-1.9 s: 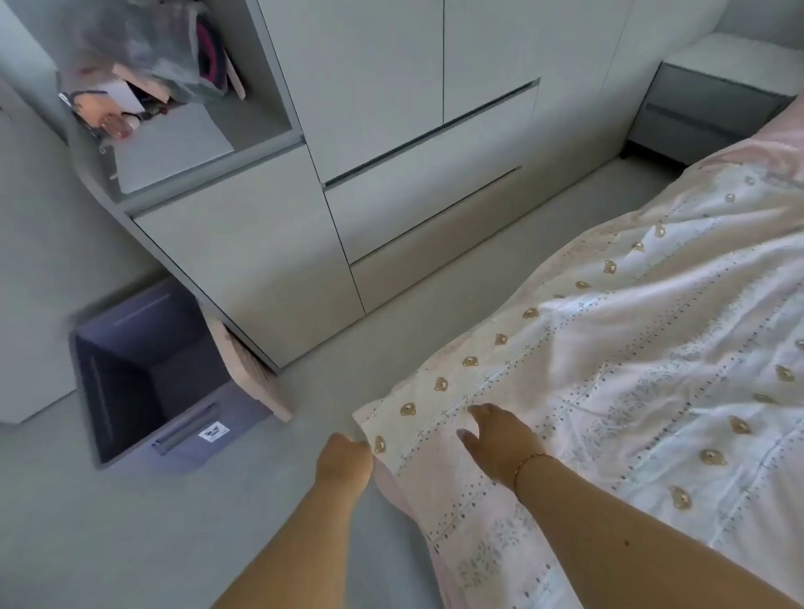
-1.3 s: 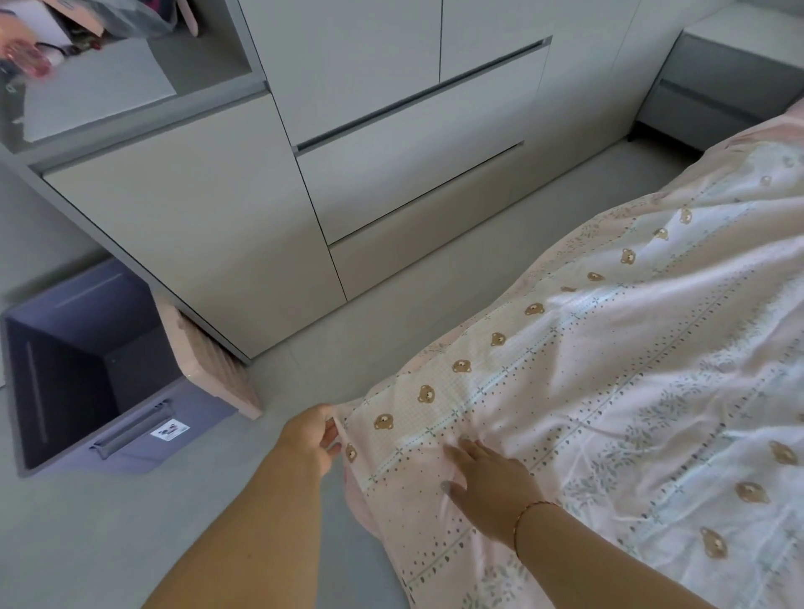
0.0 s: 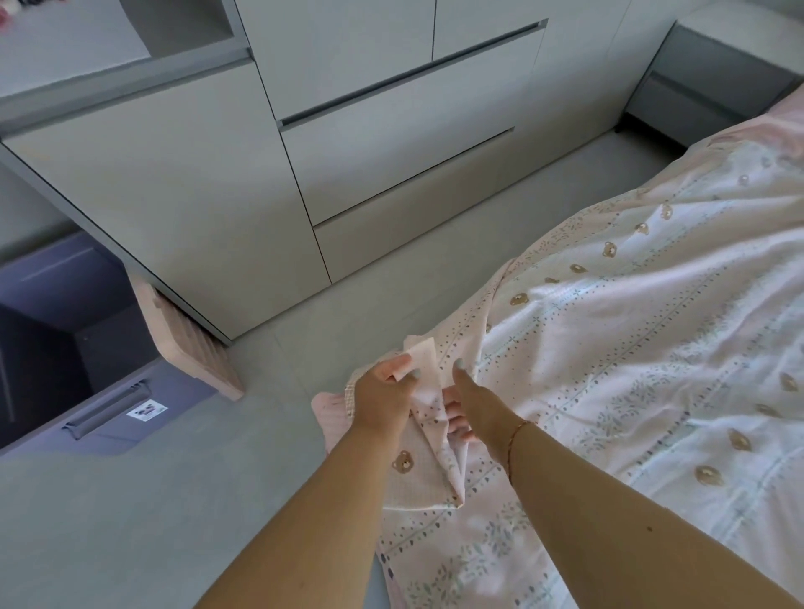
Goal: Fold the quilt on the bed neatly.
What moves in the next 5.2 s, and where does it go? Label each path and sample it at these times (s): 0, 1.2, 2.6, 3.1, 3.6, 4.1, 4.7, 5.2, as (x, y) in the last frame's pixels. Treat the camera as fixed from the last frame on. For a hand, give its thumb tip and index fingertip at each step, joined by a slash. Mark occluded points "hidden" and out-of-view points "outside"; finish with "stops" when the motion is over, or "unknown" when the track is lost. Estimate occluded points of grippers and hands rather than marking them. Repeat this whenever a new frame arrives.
pink and white bear-print quilt: (653, 377) outside outside hidden hidden hidden hidden hidden
left hand: (420, 372)/(416, 356) outside unknown
right hand: (454, 358)/(426, 406) (801, 390)/(781, 367) unknown

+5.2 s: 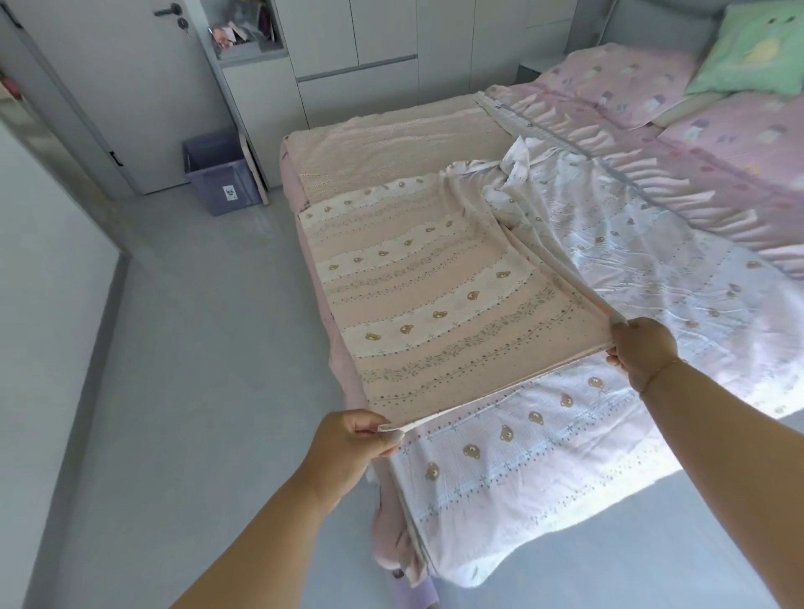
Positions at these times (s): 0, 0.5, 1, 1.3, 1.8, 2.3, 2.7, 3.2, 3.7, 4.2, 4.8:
pink and white bear-print quilt: (528, 308) (577, 337) (654, 386) (720, 440) outside (533, 330) (533, 330) (533, 330) (533, 330) (533, 296) (590, 271)
left hand: (405, 436)/(400, 435) (456, 522)/(449, 516) outside outside outside outside (609, 570)/(598, 558) (644, 399)/(623, 390) (588, 303)/(560, 299) (580, 293)/(560, 289) (616, 287)/(599, 286)
right hand: (616, 316)/(612, 336) (668, 386)/(665, 406) (733, 443)/(745, 463) outside outside outside (778, 481)/(801, 503) (743, 396)/(763, 412) (639, 304)/(643, 319) (609, 298)/(610, 299) (777, 309)/(780, 325)

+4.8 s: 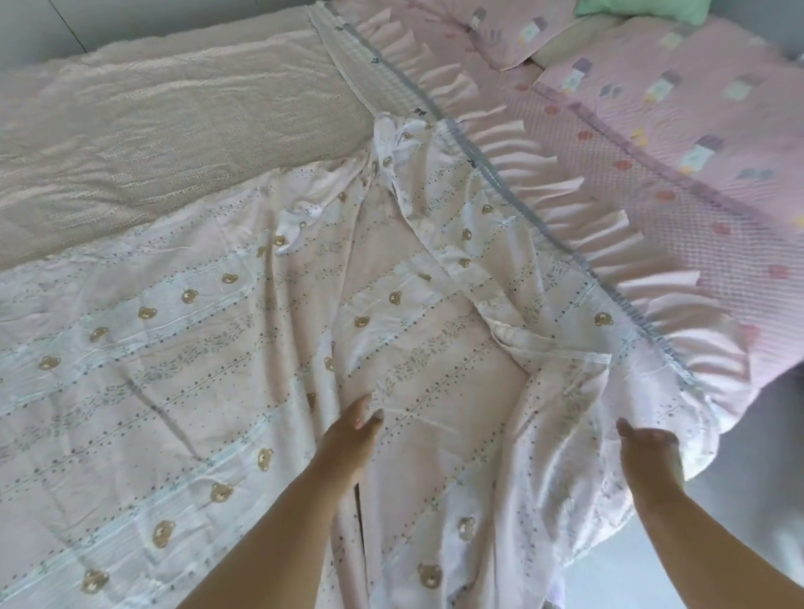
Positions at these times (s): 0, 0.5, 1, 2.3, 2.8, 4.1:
pink and white bear-print quilt: (352, 370) (374, 351) (401, 342) (386, 343) (384, 348) (352, 389)
left hand: (381, 407)/(371, 388) (426, 390)/(412, 375) (471, 376)/(462, 367) (517, 334)/(503, 317) (510, 354)/(485, 328) outside
right hand: (613, 424)/(618, 439) (568, 368)/(581, 376) (763, 394)/(763, 418) (605, 288)/(613, 290) (683, 392)/(655, 372) (423, 589)/(439, 563)

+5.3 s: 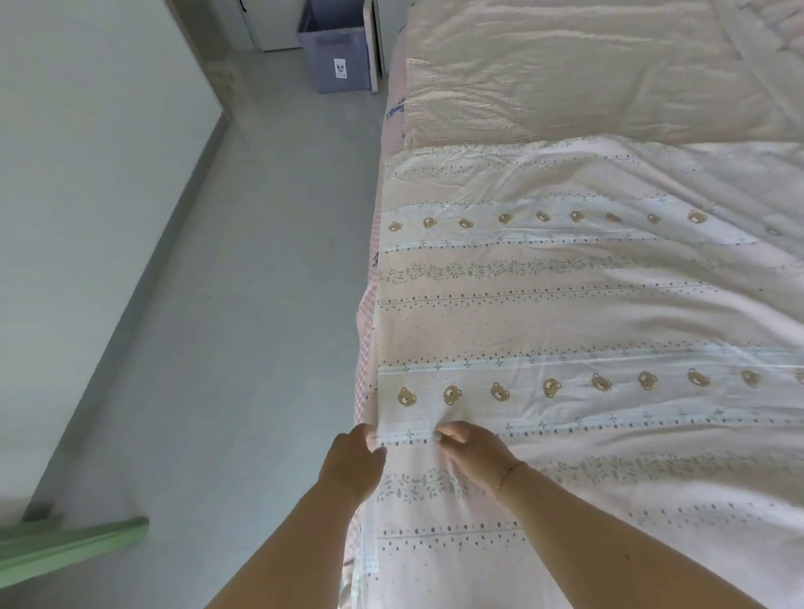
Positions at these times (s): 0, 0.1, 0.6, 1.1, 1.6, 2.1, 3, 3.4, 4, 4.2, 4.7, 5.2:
pink and white bear-print quilt: (603, 364) (603, 364) (619, 348) (630, 361) (620, 345) (596, 340) (620, 333) (619, 332) (622, 331) (613, 341) (614, 350) (607, 352)
left hand: (379, 443)/(370, 425) (387, 429)/(373, 410) (386, 406)/(381, 415) (392, 428)/(375, 438) (381, 458)/(375, 464) (381, 494)/(385, 492) (379, 490)/(396, 490) (378, 485)/(391, 489) (377, 484)/(389, 485) (379, 480)/(390, 483) (379, 483)/(383, 480) (413, 475)/(394, 470)
right hand: (434, 433)/(435, 427) (422, 431)/(421, 422) (379, 453)/(397, 450) (384, 516)/(409, 506) (379, 560)/(386, 553) (392, 591)/outside outside outside outside outside outside outside

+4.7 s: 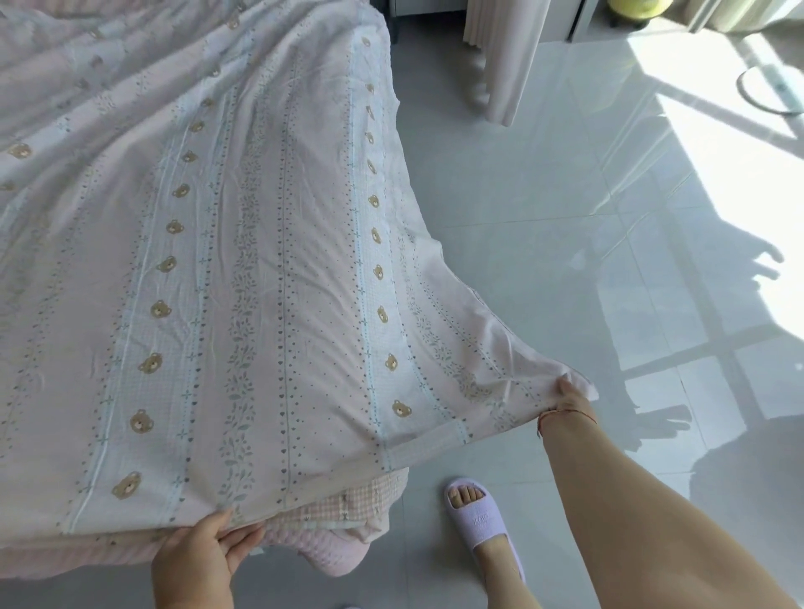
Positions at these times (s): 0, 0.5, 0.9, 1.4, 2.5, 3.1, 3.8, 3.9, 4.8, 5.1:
pink and white bear-print quilt: (201, 257) (168, 258) (75, 252) outside outside outside outside outside outside (63, 217)
left hand: (232, 510)/(233, 505) (180, 466)/(182, 492) (229, 355)/(243, 373) (274, 235)/(302, 251) outside outside outside outside outside outside
right hand: (566, 374)/(555, 397) (557, 344)/(555, 346) (393, 317)/(396, 304) (235, 359)/(241, 371) outside outside outside outside outside (15, 191)/(82, 230)

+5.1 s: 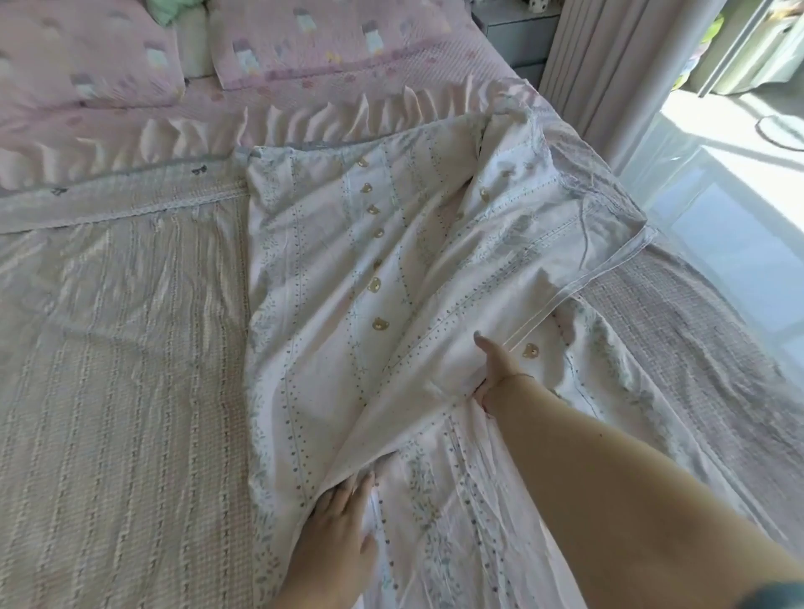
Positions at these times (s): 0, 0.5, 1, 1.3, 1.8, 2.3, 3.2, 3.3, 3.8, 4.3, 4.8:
pink and white bear-print quilt: (446, 345) (413, 336) (392, 334) (395, 337) (407, 340) (412, 356) (444, 426) (441, 437) (393, 535) outside outside
left hand: (382, 516)/(372, 452) (340, 509)/(323, 451) (315, 472)/(305, 436) (309, 383)/(297, 352) (273, 364)/(265, 329) (332, 465)/(306, 427) outside outside outside outside outside
right hand: (465, 330)/(477, 355) (360, 263)/(361, 272) (286, 300)/(266, 333) (325, 305)/(297, 341) (381, 379)/(379, 367) (550, 403)/(556, 368) (718, 564)/(736, 586) (723, 589)/outside outside outside outside

